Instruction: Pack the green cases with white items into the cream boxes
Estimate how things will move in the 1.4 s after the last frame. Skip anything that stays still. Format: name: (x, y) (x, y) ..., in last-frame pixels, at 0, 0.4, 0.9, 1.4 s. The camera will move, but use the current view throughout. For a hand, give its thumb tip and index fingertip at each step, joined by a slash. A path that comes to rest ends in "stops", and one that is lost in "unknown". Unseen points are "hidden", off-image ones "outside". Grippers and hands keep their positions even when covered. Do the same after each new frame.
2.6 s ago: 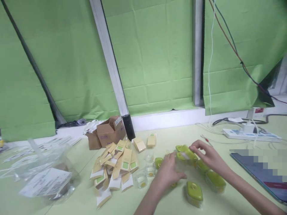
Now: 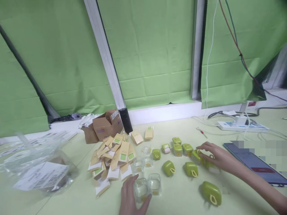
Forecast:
large green lid with white insert: hidden (192, 173) (213, 168) (213, 168)
large clear case base: (213, 168) (189, 186) (171, 192) (168, 187)
green case with clear base: (187, 149) (187, 149) (187, 149) (181, 146)
left hand: (146, 191)/(137, 176) (204, 196)/(186, 165) (183, 201)/(175, 182) (189, 154)/(180, 140)
right hand: (200, 154)/(198, 152) (193, 165)/(194, 170) (193, 147)/(194, 147) (183, 140)/(183, 144)

